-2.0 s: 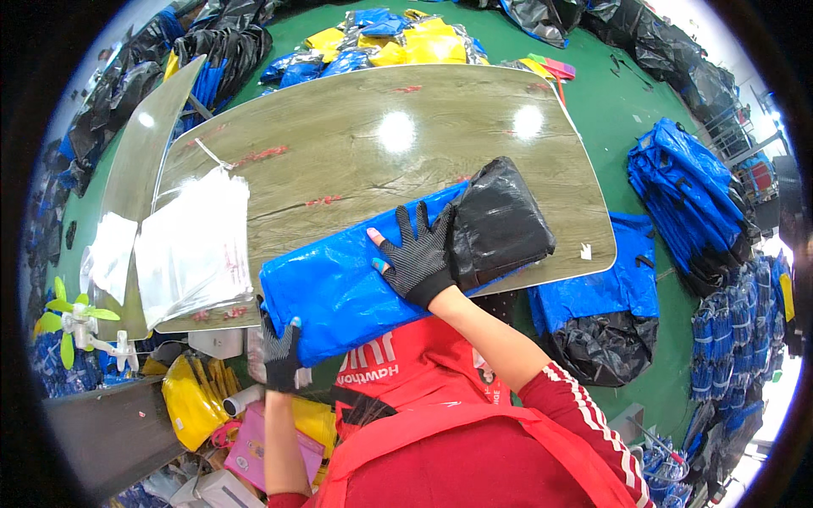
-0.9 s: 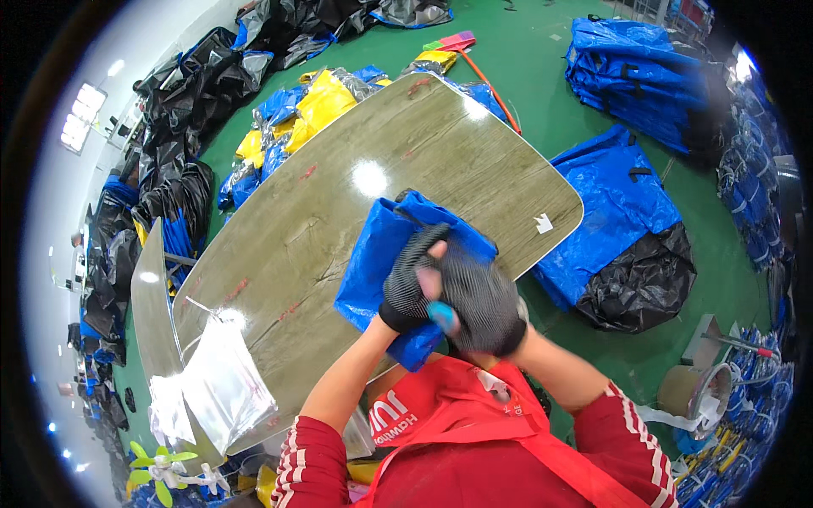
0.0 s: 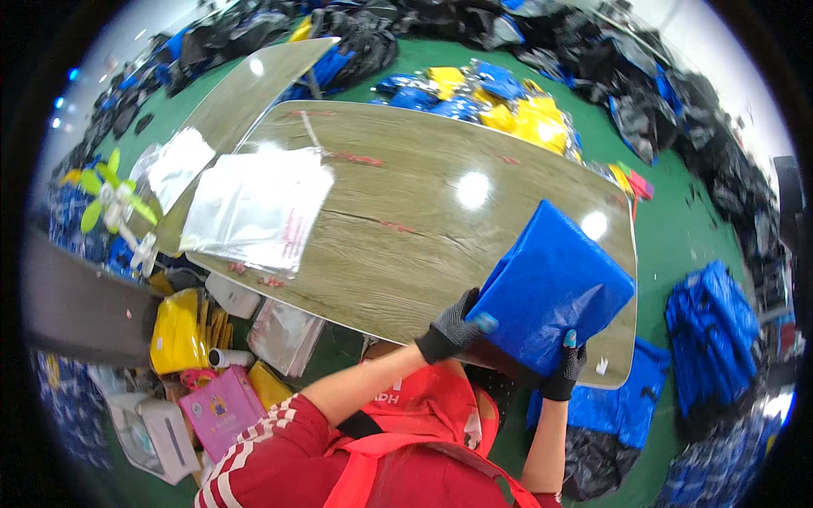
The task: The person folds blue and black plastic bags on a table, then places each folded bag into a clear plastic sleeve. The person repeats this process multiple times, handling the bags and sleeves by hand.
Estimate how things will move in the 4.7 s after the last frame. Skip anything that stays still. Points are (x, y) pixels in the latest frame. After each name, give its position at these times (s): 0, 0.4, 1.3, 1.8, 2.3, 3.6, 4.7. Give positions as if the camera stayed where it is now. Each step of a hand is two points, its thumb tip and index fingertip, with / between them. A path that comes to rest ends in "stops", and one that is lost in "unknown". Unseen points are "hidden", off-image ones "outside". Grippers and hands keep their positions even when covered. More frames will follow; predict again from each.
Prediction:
folded blue and black bag: (549, 292) (508, 296) (415, 353) (407, 361) (394, 359) (460, 388) (457, 404)
clear plastic sleeve: (258, 207) (253, 202) (394, 257) (421, 242) (431, 265) (505, 324) (494, 349)
clear plastic sleeve: hidden hidden (393, 216) (426, 224) (444, 241) (438, 257) (506, 308)
left hand: (483, 303)/(486, 286) (299, 199)/(288, 196) (403, 302)/(398, 296) (391, 329)/(397, 315) (356, 290)/(346, 271) (416, 264)/(418, 244) (416, 408)/(422, 374)
right hand: (559, 338)/(566, 323) (543, 317)/(537, 308) (453, 367)/(456, 342) (475, 291)/(467, 296) (456, 358)/(449, 357) (511, 373)/(516, 352) (511, 429)/(510, 404)

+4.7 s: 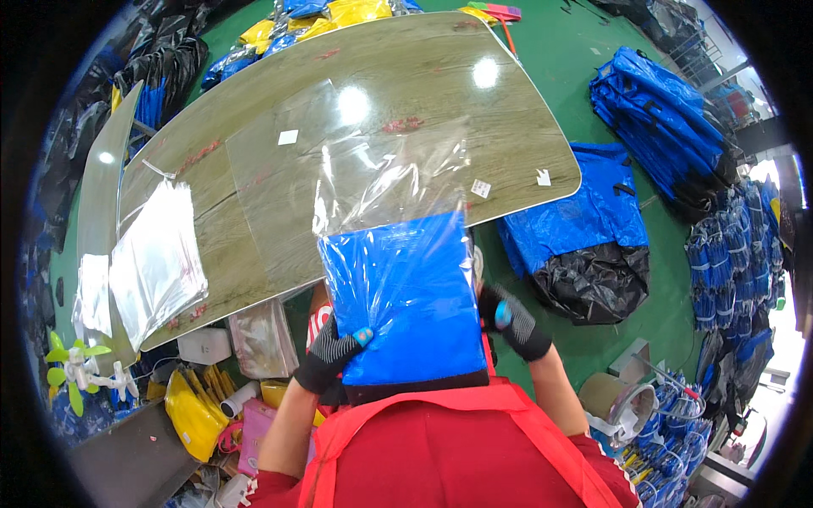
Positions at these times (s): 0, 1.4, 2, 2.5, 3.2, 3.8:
folded blue and black bag: (406, 305) (413, 308) (410, 306) (395, 306) (427, 337) (384, 308)
clear plastic sleeve: (396, 229) (409, 254) (405, 274) (395, 296) (433, 362) (384, 327)
left hand: (367, 334)/(360, 297) (356, 319)/(350, 283) (352, 302)/(353, 282) (342, 280)/(348, 270) (361, 317)/(359, 281) (323, 248)/(316, 228)
right hand: (478, 298)/(465, 272) (466, 297)/(462, 268) (452, 291)/(450, 271) (439, 292)/(438, 272) (475, 236)/(458, 230) (427, 274)/(433, 201)

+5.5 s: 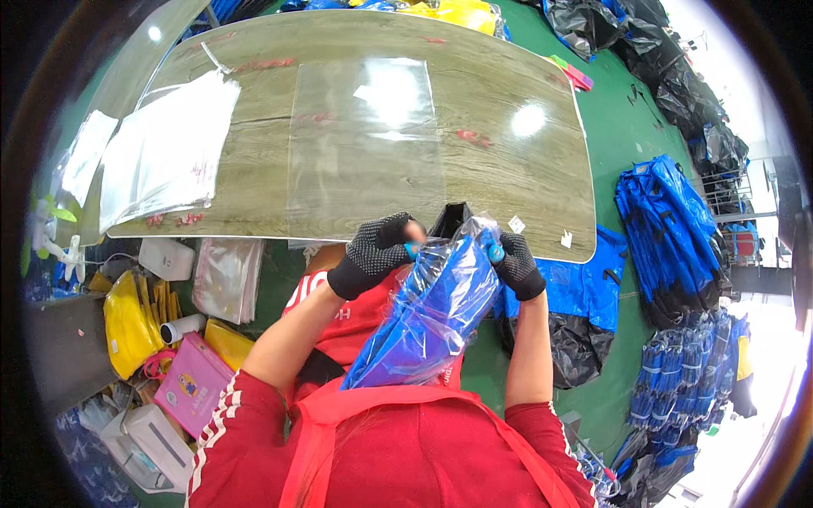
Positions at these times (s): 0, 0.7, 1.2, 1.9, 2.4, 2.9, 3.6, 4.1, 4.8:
folded blue and black bag: (426, 305) (392, 289) (397, 283) (455, 297) (432, 297) (414, 273) (457, 218) (530, 76) (394, 270)
clear plastic sleeve: (426, 311) (388, 299) (397, 283) (449, 295) (428, 296) (414, 265) (457, 218) (534, 63) (400, 243)
left hand: (416, 252)/(418, 245) (357, 208)/(355, 206) (366, 173)/(362, 172) (450, 263)/(445, 205) (447, 263)/(444, 197) (379, 219)/(378, 182) (384, 235)/(350, 145) outside (365, 121)/(378, 122)
right hand: (485, 253)/(472, 235) (466, 236)/(458, 223) (479, 195)/(470, 201) (553, 234)/(520, 209) (468, 223)/(471, 200) (463, 244)/(494, 202) (567, 212)/(533, 207) (651, 106)/(639, 90) (384, 125)/(387, 121)

